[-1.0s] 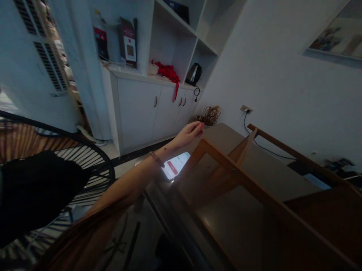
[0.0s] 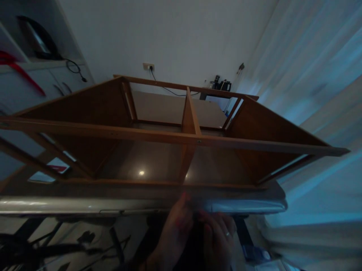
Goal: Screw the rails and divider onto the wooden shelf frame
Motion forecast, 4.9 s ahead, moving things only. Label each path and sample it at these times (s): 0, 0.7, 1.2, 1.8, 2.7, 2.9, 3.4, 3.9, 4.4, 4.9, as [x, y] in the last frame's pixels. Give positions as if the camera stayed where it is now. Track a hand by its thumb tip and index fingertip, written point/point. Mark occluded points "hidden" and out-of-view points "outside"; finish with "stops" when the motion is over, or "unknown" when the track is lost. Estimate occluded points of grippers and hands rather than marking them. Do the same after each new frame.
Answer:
left hand: [186, 200]/[189, 200] [186, 205]/[182, 198] [188, 196]/[188, 201] [171, 187]/[171, 182] [177, 186]/[179, 187] [179, 185]/[182, 186] [177, 184]/[178, 185] [176, 187]/[178, 188] [176, 188]/[180, 188] [179, 187]/[177, 179]
right hand: [207, 223]/[200, 214] [201, 209]/[195, 214] [191, 202]/[187, 201] [186, 194]/[182, 196] [181, 199]/[183, 189] unknown

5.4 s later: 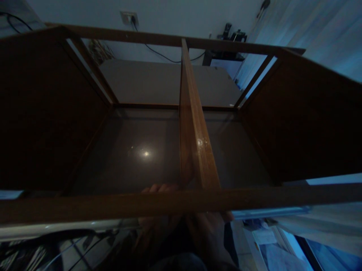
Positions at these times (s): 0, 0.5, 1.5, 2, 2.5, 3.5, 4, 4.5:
left hand: [183, 196]/[178, 188] [182, 195]/[177, 181] [177, 195]/[175, 197] unknown
right hand: [193, 210]/[189, 216] [194, 203]/[196, 207] [189, 202]/[190, 195] [190, 199]/[191, 197] [192, 203]/[190, 195] [192, 197]/[193, 204] [190, 196]/[191, 197] [191, 196]/[190, 196]

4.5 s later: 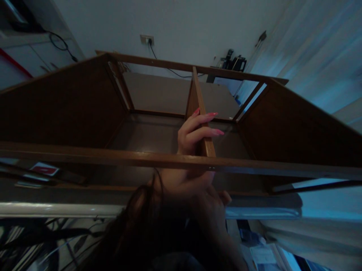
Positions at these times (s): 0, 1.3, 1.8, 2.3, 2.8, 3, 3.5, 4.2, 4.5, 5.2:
right hand: [192, 192]/[191, 193] [200, 222]/[204, 196] [201, 233]/[198, 211] [207, 220]/[197, 230] [197, 201]/[191, 205] [196, 200]/[190, 203] [197, 200]/[190, 202] [198, 201]/[191, 203] [199, 200]/[191, 203] [195, 204]/[188, 202]

